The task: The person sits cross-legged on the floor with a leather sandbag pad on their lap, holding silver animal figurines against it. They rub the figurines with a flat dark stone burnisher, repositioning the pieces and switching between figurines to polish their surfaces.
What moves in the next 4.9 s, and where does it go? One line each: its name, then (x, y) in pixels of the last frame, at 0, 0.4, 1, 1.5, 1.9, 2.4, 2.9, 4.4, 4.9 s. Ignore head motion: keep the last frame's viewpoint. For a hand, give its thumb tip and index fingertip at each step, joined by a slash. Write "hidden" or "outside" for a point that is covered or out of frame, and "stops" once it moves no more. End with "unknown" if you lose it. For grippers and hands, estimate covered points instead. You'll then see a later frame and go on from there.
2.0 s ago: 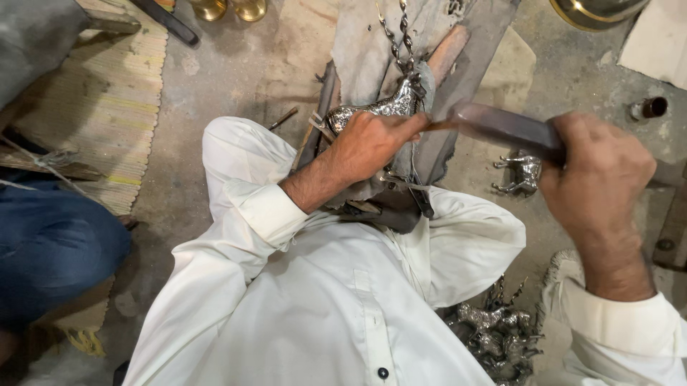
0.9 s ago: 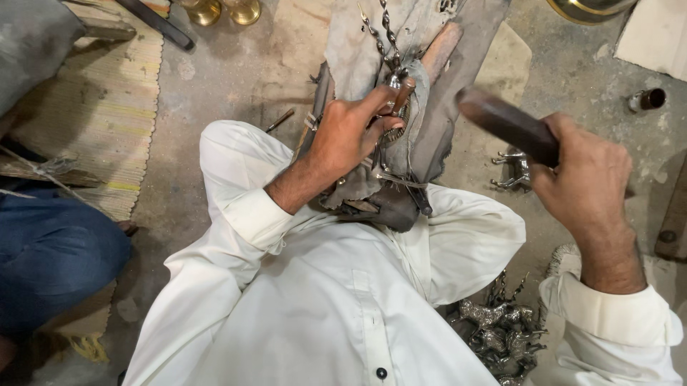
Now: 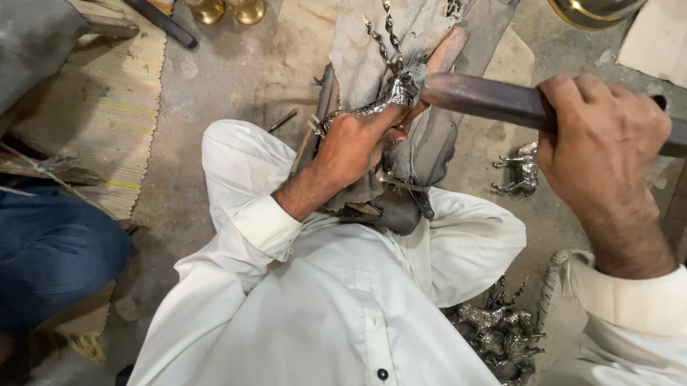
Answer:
dark wooden striking stick: (542, 109) (556, 72) (540, 68) (557, 54) (524, 90) (518, 83) (522, 86) (550, 105) (548, 96)
small rusty metal chisel: (412, 114) (400, 109) (398, 115) (393, 125) (393, 124) (388, 119) (373, 98) (416, 106) (410, 104)
left hand: (400, 134)/(402, 111) (398, 129)/(391, 110) (396, 134)/(395, 111) (384, 141)/(394, 114) (389, 141)/(390, 119) (392, 140)/(386, 113) (387, 121)/(376, 101) (410, 128)/(406, 107) (403, 128)/(397, 108)
right hand: (549, 114)/(555, 102) (556, 91)/(567, 66) (549, 83)/(550, 64) (551, 79)/(559, 58) (542, 81)/(535, 72) (535, 80)/(527, 64) (526, 104)/(532, 78) (554, 109)/(561, 96) (547, 104)/(560, 83)

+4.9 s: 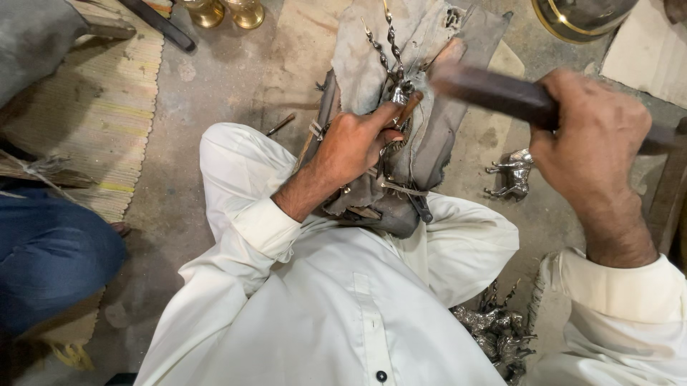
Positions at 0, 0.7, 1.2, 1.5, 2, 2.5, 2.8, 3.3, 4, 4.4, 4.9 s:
dark wooden striking stick: (539, 105) (511, 117) (529, 117) (547, 101) (555, 101) (535, 124) (529, 124) (456, 182) (527, 114) (533, 94) (530, 111)
small rusty metal chisel: (407, 110) (400, 116) (405, 128) (407, 120) (407, 121) (409, 125) (407, 126) (327, 100) (392, 118) stops
left hand: (400, 134)/(395, 114) (395, 139)/(398, 109) (385, 138)/(404, 124) (397, 141)/(403, 114) (400, 143)/(398, 120) (403, 148)/(403, 120) (401, 148)/(403, 119) (346, 127)/(339, 104) (390, 134)/(391, 110) (380, 138)/(387, 124) (374, 140)/(387, 121)
right hand: (539, 112)/(550, 93) (502, 136)/(523, 114) (543, 125)/(548, 112) (561, 121)/(557, 107) (552, 125)/(557, 113) (556, 134)/(559, 117) (549, 132)/(551, 119) (432, 203)/(441, 191) (512, 115)/(531, 106) (536, 108)/(529, 90) (535, 125)/(532, 113)

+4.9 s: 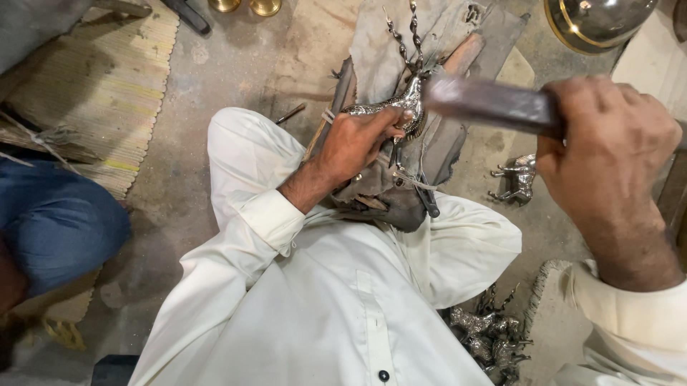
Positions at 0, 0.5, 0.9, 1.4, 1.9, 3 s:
dark wooden striking stick: (542, 113) (539, 116) (552, 110) (543, 117) (549, 113) (534, 125)
right hand: (546, 127)/(544, 114) (552, 127)/(550, 115) (558, 128)/(564, 114) (554, 129)/(555, 116) (560, 132)/(556, 119) (542, 132)/(551, 118)

